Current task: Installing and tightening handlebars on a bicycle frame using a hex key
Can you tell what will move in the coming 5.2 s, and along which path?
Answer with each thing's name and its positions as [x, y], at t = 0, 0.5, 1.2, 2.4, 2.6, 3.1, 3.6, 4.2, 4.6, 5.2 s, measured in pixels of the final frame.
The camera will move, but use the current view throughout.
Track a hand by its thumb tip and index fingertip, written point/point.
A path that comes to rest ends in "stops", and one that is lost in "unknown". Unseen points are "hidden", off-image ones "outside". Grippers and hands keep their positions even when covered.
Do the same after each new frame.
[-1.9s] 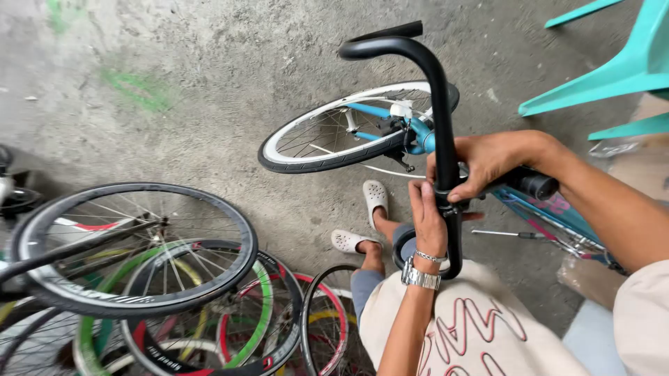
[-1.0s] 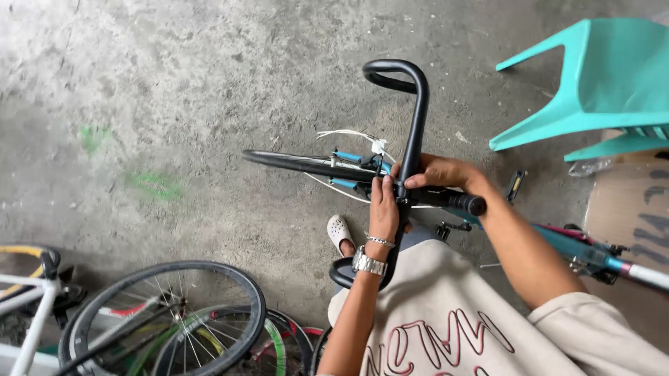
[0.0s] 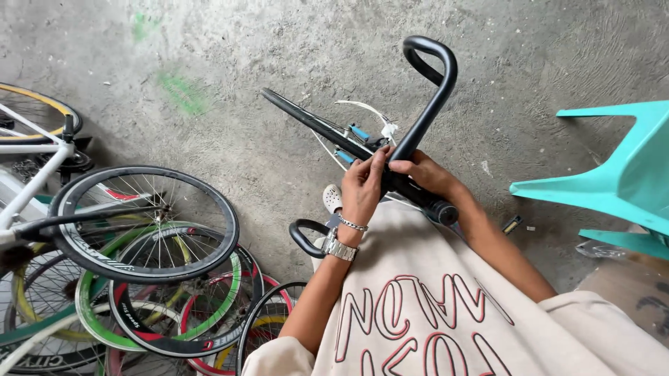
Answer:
blue bicycle: [374, 149] [373, 150] [377, 148] [383, 149] stops
left hand: [382, 155]/[387, 146] [384, 157]/[388, 144] [387, 160]/[394, 151] [393, 169]/[389, 166] [389, 169]/[386, 168] [391, 172]/[389, 168] [390, 168]/[384, 169] [387, 165]/[381, 166] [389, 167]/[384, 171] [385, 168]/[383, 164]
right hand: [385, 162]/[380, 159] [388, 163]/[384, 163] [388, 162]/[384, 165] [386, 162]/[382, 169] [384, 159]/[382, 168] [386, 160]/[385, 171] [390, 162]/[388, 173] [389, 162]/[386, 173] [388, 163]/[383, 169] [389, 163]/[381, 165]

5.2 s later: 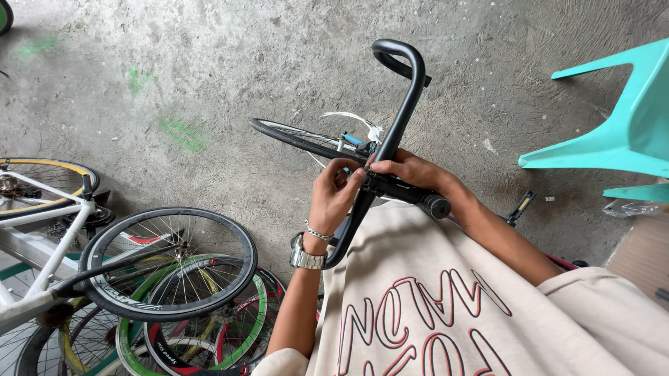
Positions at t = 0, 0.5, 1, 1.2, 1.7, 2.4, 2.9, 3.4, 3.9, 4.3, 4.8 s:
left hand: [362, 172]/[361, 168] [369, 171]/[363, 175] [371, 173]/[368, 168] [372, 170]/[364, 173] [369, 179]/[367, 174] [367, 177]/[368, 174] [356, 180]/[348, 195] [363, 191]/[359, 193] [362, 184]/[354, 195] [363, 185]/[355, 190] [362, 191]/[360, 189]

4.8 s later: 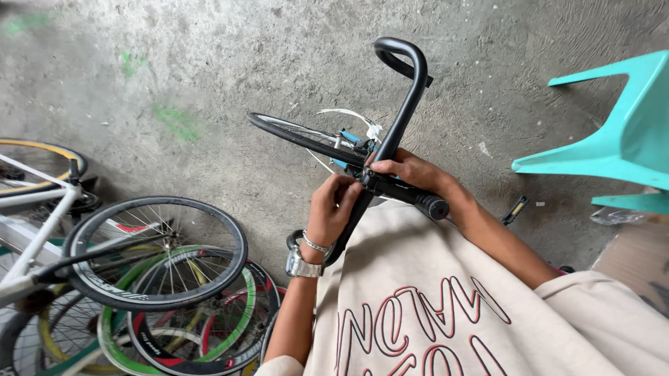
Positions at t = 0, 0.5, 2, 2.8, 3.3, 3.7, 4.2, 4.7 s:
black drop handlebar: [379, 165] [379, 180] [388, 185] [380, 180] [379, 179] stops
blue bicycle: [360, 153] [360, 169] [357, 158] [355, 151] [354, 148] stops
left hand: [359, 185]/[357, 183] [340, 193]/[339, 175] [366, 173]/[366, 171] [356, 166]/[360, 165] [357, 167]/[359, 172] [352, 167]/[355, 148] [358, 165]/[362, 169] [353, 163]/[359, 157]
right hand: [368, 165]/[366, 170] [377, 172]/[370, 168] [402, 203]/[398, 186] [390, 202]/[392, 181] [386, 196]/[390, 180] stops

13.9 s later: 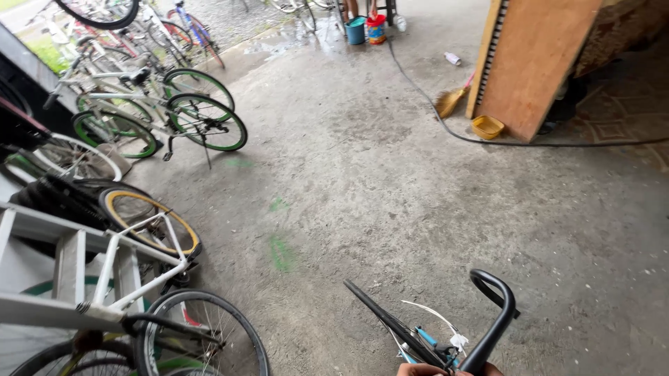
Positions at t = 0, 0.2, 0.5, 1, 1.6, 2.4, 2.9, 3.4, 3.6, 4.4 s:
black drop handlebar: hidden [467, 371] outside outside outside [457, 374] [455, 362] [447, 359] [445, 358] outside
blue bicycle: hidden [437, 357] [437, 346] [439, 350] [441, 352] [438, 348] [433, 339] [425, 337] [424, 340] [391, 356]

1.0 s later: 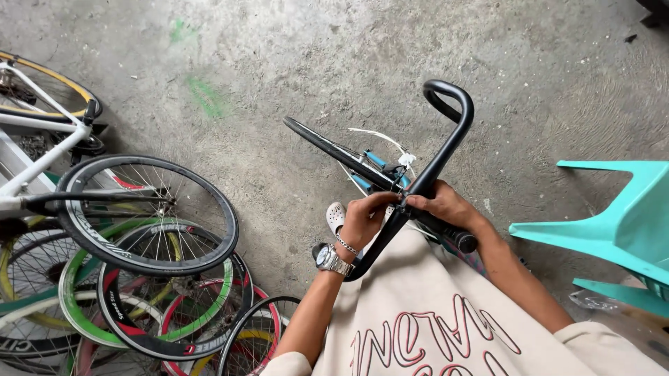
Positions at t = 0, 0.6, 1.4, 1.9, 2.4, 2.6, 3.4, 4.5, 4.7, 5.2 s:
black drop handlebar: [408, 207] [407, 207] [408, 201] [407, 194] [400, 192] [397, 191] [353, 220] [345, 246] [349, 247] [348, 254]
blue bicycle: [391, 183] [393, 183] [389, 181] [385, 175] [377, 175] [375, 177] [341, 201] [315, 228] [315, 228] [308, 225]
left hand: [387, 203]/[401, 194] [393, 202]/[395, 196] [387, 203]/[397, 190] [399, 206]/[401, 185] [400, 213]/[392, 182] [402, 214]/[389, 184] [362, 243]/[346, 213] [361, 260]/[348, 233] [360, 260]/[351, 235] [352, 261]/[349, 251]
right hand: [406, 199]/[407, 198] [411, 196]/[409, 189] [407, 195]/[406, 192] [463, 174]/[452, 163] [421, 152]/[396, 147] [398, 161]/[386, 148] [354, 200]/[347, 198] [323, 246]/[336, 240] [323, 245]/[335, 241] [332, 244]/[336, 235]

